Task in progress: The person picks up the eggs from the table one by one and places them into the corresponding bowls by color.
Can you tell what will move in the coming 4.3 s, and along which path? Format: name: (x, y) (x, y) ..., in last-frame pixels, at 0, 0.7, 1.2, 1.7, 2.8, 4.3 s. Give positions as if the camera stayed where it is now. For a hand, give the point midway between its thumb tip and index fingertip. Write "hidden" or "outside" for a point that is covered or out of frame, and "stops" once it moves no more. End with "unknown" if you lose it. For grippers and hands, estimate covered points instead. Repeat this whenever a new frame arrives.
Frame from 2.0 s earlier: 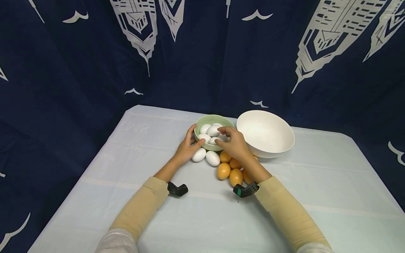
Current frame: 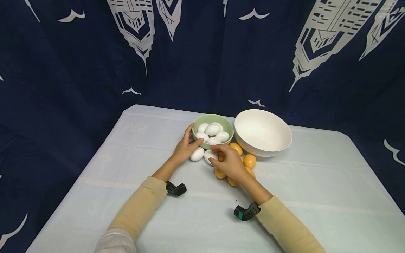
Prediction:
white egg: (211, 157) (211, 157) (209, 159) (210, 159) (211, 152) (219, 134)
right hand: (214, 153) (213, 157) (212, 158) (212, 158) (213, 152) (222, 134)

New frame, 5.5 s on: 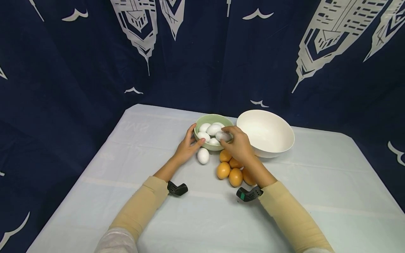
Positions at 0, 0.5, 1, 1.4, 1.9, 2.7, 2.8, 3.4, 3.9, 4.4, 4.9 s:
white egg: (203, 156) (203, 156) (203, 156) (203, 156) (203, 156) (202, 155) (202, 155) (200, 156) (202, 155) (206, 151) (208, 149)
right hand: (226, 135) (220, 140) (217, 144) (213, 149) (209, 155) (206, 156) (205, 156) (204, 155) (206, 156) (209, 152) (212, 150)

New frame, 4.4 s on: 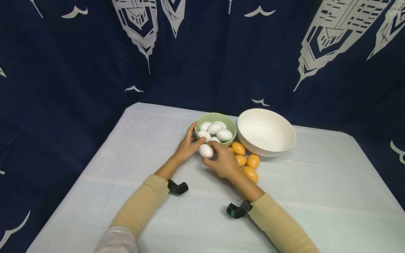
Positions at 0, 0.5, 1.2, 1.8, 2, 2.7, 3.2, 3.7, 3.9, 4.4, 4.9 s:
white egg: (206, 150) (209, 148) (213, 138) (214, 137) (213, 137) (209, 134) stops
right hand: (210, 151) (213, 149) (218, 139) (219, 136) (218, 136) (217, 135) (220, 137) (227, 138) (231, 138) (247, 140) (271, 141)

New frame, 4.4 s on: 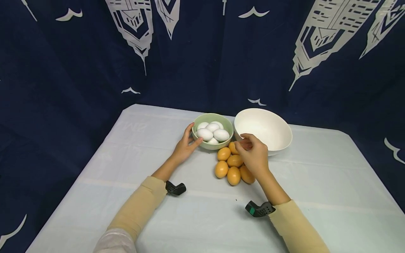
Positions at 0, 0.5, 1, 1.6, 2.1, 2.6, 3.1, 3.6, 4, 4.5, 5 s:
right hand: (243, 140) (267, 140) (286, 141) (296, 141) (293, 138) stops

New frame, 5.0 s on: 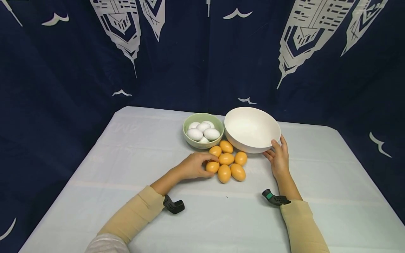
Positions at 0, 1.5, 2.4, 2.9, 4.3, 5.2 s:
brown egg: (212, 167) (229, 146) (238, 132) (244, 132) (247, 135) (246, 137)
left hand: (221, 169) (236, 148) (246, 131) (252, 132) (254, 136) (252, 138)

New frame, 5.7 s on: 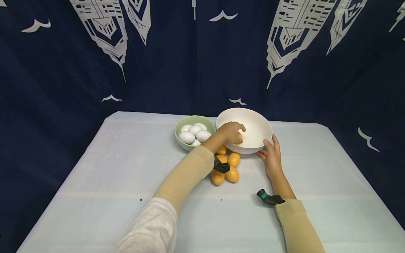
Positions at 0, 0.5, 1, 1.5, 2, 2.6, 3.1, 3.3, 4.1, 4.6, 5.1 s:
left hand: (247, 135) (247, 130) (243, 135) (234, 138) (226, 144) (216, 152) (209, 159) (211, 158) (214, 155) stops

